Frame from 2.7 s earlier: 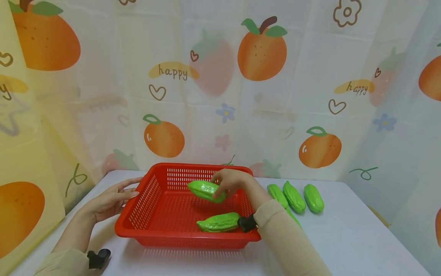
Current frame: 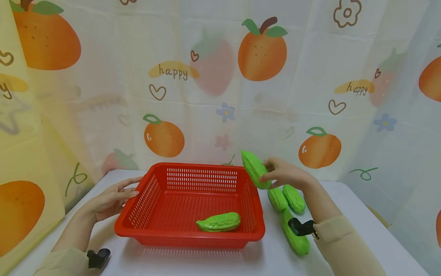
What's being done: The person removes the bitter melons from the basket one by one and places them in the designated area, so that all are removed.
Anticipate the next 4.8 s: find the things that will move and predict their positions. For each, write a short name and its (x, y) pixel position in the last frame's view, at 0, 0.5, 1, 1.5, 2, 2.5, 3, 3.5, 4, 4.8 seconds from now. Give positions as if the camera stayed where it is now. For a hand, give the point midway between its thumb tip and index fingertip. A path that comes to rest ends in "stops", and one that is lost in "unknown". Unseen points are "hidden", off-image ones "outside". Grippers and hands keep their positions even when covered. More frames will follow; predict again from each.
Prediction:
green bitter melon: (256, 169) (269, 175) (280, 182) (293, 195) (304, 212) (311, 225) (314, 232) stops
right hand: (256, 176) (268, 176) (279, 182) (291, 193) (302, 207) (308, 218) (309, 223) (313, 226) (313, 226) (316, 224)

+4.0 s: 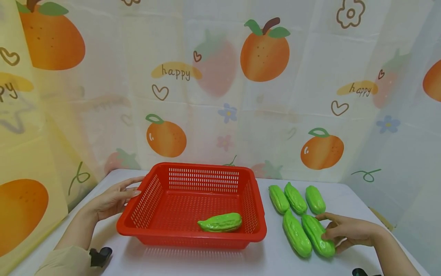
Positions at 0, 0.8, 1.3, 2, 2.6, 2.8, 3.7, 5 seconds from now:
right hand: (315, 227) (318, 226) (319, 220) (309, 211) (284, 200) (276, 198) (246, 191) (215, 202)

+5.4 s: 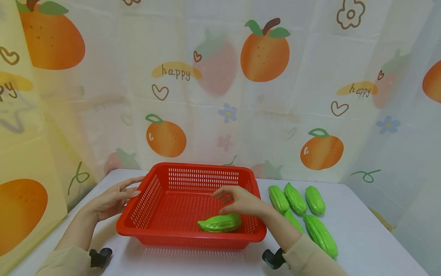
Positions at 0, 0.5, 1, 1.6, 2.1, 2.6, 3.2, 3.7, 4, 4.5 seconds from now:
green bitter melon: (221, 223) (221, 223) (221, 223) (221, 223) (219, 223) (218, 224) (215, 216) (213, 206) (214, 201) (217, 193)
right hand: (211, 204) (211, 206) (210, 211) (212, 218) (215, 224) (215, 224) (210, 216) (207, 205) (207, 200) (210, 191)

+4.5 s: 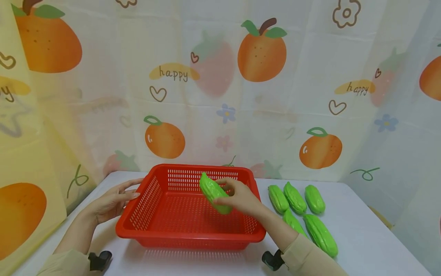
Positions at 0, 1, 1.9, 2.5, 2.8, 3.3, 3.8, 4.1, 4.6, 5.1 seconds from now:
green bitter melon: (216, 194) (232, 181) (256, 184) (277, 187) (287, 189) (304, 193) (318, 196) (328, 203) (338, 218) (340, 231)
right hand: (209, 191) (227, 178) (250, 179) (271, 182) (279, 184) (297, 184) (312, 189) (321, 195) (330, 208) (330, 220)

